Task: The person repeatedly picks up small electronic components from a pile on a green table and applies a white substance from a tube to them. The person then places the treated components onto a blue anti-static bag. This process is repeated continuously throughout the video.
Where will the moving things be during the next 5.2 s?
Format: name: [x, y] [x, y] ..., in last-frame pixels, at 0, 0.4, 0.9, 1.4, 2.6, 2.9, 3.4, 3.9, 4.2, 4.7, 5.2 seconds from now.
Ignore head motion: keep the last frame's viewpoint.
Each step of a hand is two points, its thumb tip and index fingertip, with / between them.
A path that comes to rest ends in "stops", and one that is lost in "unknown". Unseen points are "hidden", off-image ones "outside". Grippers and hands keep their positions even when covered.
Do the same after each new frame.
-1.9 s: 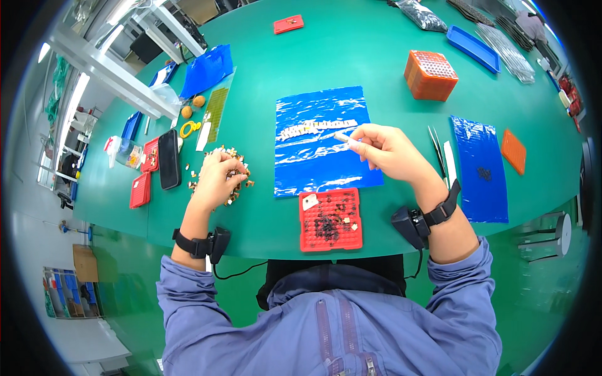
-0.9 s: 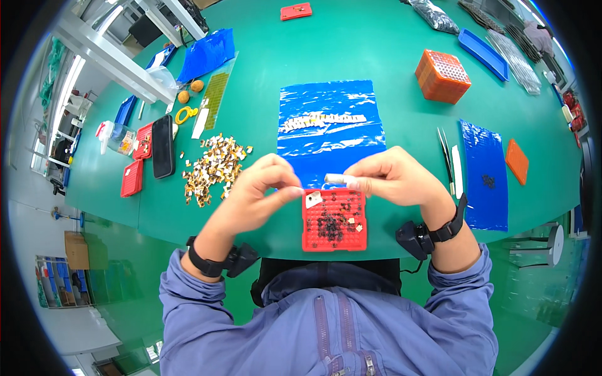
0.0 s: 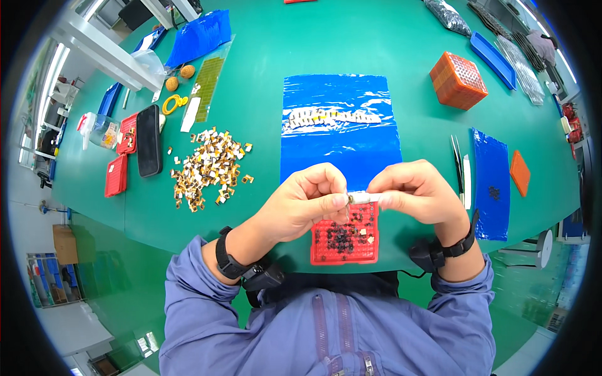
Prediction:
white pen-like tube tool: [371, 197] [370, 202] [365, 196] [364, 200] [368, 201] [367, 195] [363, 197] [364, 205] [370, 212] [370, 201] [366, 214]
small gold electronic component: [348, 200] [345, 207] [339, 200] [337, 204] [336, 215] [334, 205] [334, 206] [340, 213] [346, 222] [341, 221] [341, 225]
left hand: [339, 194]/[339, 193] [341, 191]/[341, 190] [330, 192]/[330, 188] [331, 192]/[327, 191] [335, 207]/[332, 203] [330, 197]/[325, 191] [330, 197]/[325, 193] [336, 206]/[331, 200] [340, 215]/[337, 211] [335, 221]/[335, 215] [336, 227]/[336, 220]
right hand: [377, 205]/[373, 199] [378, 195]/[375, 202] [377, 196]/[375, 199] [373, 207]/[373, 200] [375, 203]/[378, 196] [376, 187]/[375, 189] [373, 194]/[369, 193] [376, 206]/[375, 201] [381, 215]/[379, 210] [379, 201]/[379, 200] [375, 211]/[376, 210]

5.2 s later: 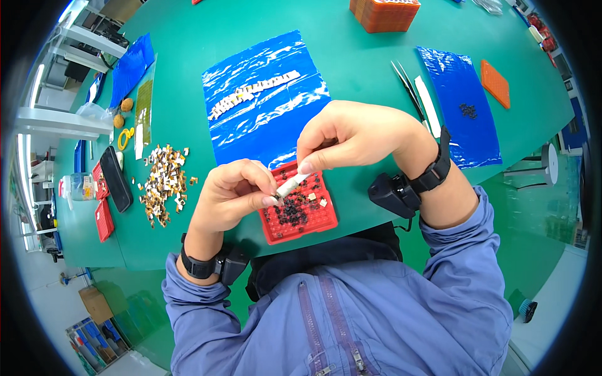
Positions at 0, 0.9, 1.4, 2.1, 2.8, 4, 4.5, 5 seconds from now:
white pen-like tube tool: [298, 179] [316, 157] [310, 154] [300, 165] [305, 162] [284, 158] [283, 163] [283, 170]
small gold electronic component: [277, 198] [285, 208] [283, 214] [255, 92] [255, 90] hidden hidden hidden
left hand: [274, 201]/[268, 195] [276, 208]/[273, 204] [274, 217]/[275, 214] [250, 97]/[244, 96] [255, 91]/[246, 85] [246, 172]/[242, 165] [250, 174]/[245, 168] [250, 183]/[247, 175]
right hand: [304, 172]/[312, 170] [321, 170]/[322, 152] [317, 160]/[321, 147] [309, 167]/[314, 153] [310, 171]/[315, 153] [293, 152]/[309, 157] [295, 166]/[300, 161] [296, 172]/[299, 166]

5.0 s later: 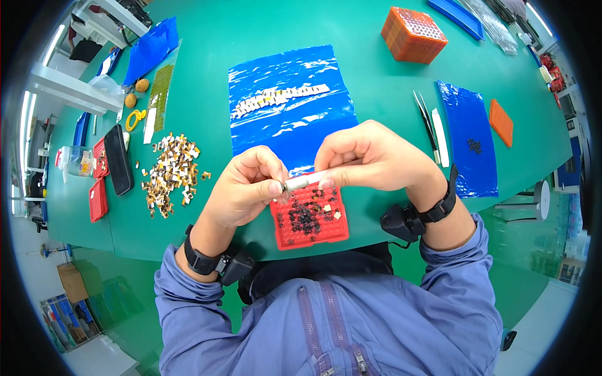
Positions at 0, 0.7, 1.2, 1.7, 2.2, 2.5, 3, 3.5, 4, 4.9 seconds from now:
white pen-like tube tool: [310, 180] [314, 179] [315, 183] [325, 182] [322, 191] [323, 186] [317, 189] stops
small gold electronic component: [284, 190] [285, 191] [285, 195] [288, 198] [294, 205] [280, 203] [285, 220] [291, 239] [298, 261] [281, 142]
left hand: [277, 187]/[274, 179] [277, 186]/[274, 178] [278, 189]/[273, 183] [284, 196]/[276, 188] [286, 203]/[278, 194] [275, 197]/[269, 192] [230, 190]/[232, 188] [245, 220]/[237, 214] [289, 271]/[288, 264] [277, 140]/[274, 134]
right hand: [324, 183]/[326, 178] [322, 170]/[326, 176] [328, 175]/[325, 174] [330, 185]/[327, 179] [334, 190]/[333, 184] [336, 187]/[336, 182] [329, 189]/[331, 182] [327, 193]/[326, 184] stops

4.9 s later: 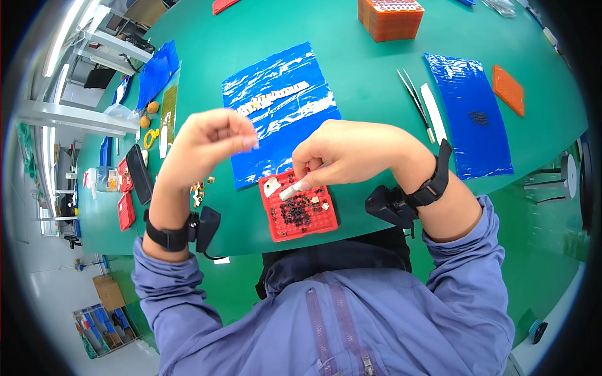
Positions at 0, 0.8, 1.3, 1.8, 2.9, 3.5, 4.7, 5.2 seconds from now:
white pen-like tube tool: [296, 187] [297, 187] [300, 184] [301, 182] [286, 155] [285, 162] [284, 174] [295, 174]
small gold electronic component: [257, 144] [272, 100] hidden hidden hidden hidden hidden hidden
small gold electronic component: hidden hidden hidden [213, 183] [260, 157] [257, 175] [264, 189] [270, 193]
left hand: [252, 142]/[249, 137] [270, 102]/[264, 98] [209, 145]/[204, 141] [209, 182]/[204, 181] [241, 158]/[255, 154] [249, 171]/[249, 168] [256, 185]/[256, 180] [263, 189]/[259, 184]
right hand: [305, 188]/[309, 177] [303, 189]/[310, 179] [308, 188]/[314, 176] [306, 185]/[314, 175] [291, 150]/[296, 161] [285, 166]/[287, 160] [296, 169]/[300, 173] [306, 178]/[308, 169]

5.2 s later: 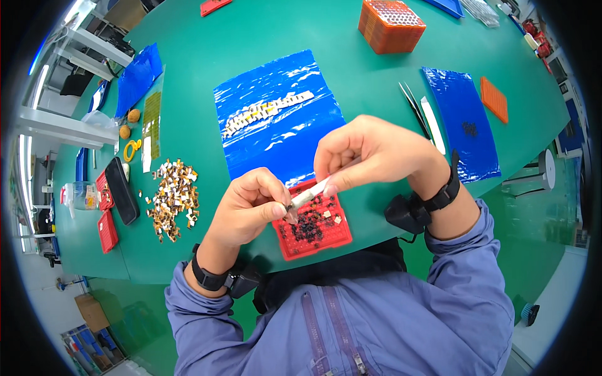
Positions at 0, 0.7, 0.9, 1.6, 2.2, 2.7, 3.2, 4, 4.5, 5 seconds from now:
white pen-like tube tool: [315, 190] [312, 144] [311, 142] [303, 98] [302, 101] [302, 101] [302, 101] [303, 103] [308, 94] [307, 95]
small gold electronic component: [289, 211] [298, 231] [297, 237] [276, 124] [274, 106] [262, 111] [313, 241] [315, 252] [277, 113] [275, 106]
left hand: [282, 207]/[275, 202] [294, 236]/[287, 231] [291, 241]/[286, 236] [276, 130]/[270, 128] [274, 110]/[270, 103] [260, 116]/[256, 117] [297, 245]/[309, 252] [299, 257]/[311, 262] [274, 119]/[268, 111] [273, 111]/[268, 105]
right hand: [328, 194]/[327, 184] [322, 147]/[326, 142] [321, 145]/[325, 140] [314, 102]/[319, 106] [312, 104]/[318, 108] [310, 105]/[320, 110] [314, 104]/[319, 106] [313, 107]/[320, 108] [316, 99]/[321, 101] [317, 101]/[321, 101]

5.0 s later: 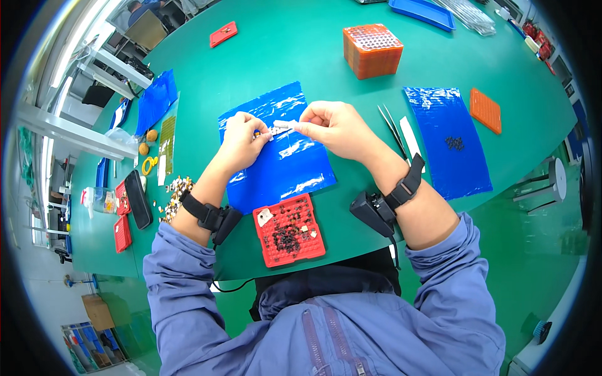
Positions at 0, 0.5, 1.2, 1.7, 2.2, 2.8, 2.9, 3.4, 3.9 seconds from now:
white pen-like tube tool: [290, 124] [292, 126] [291, 136] [285, 172] [281, 202] [276, 200] [278, 202] [280, 205] [282, 206]
small gold electronic component: hidden hidden [200, 190] [234, 194] [260, 209] [258, 210] [258, 214] [260, 216] [262, 219]
left hand: [268, 137]/[264, 132] [207, 153]/[203, 144] [201, 192]/[197, 187] [229, 199]/[230, 192] [249, 203]/[248, 199] [250, 208]/[251, 203] [249, 210]/[250, 206] [253, 213]/[252, 208] [259, 218]/[255, 214]
right hand: [297, 129]/[303, 128] [301, 130]/[306, 131] [297, 138]/[304, 140] [284, 178]/[289, 172] [290, 195]/[292, 195] [283, 200]/[288, 197] [287, 201]/[290, 198] stops

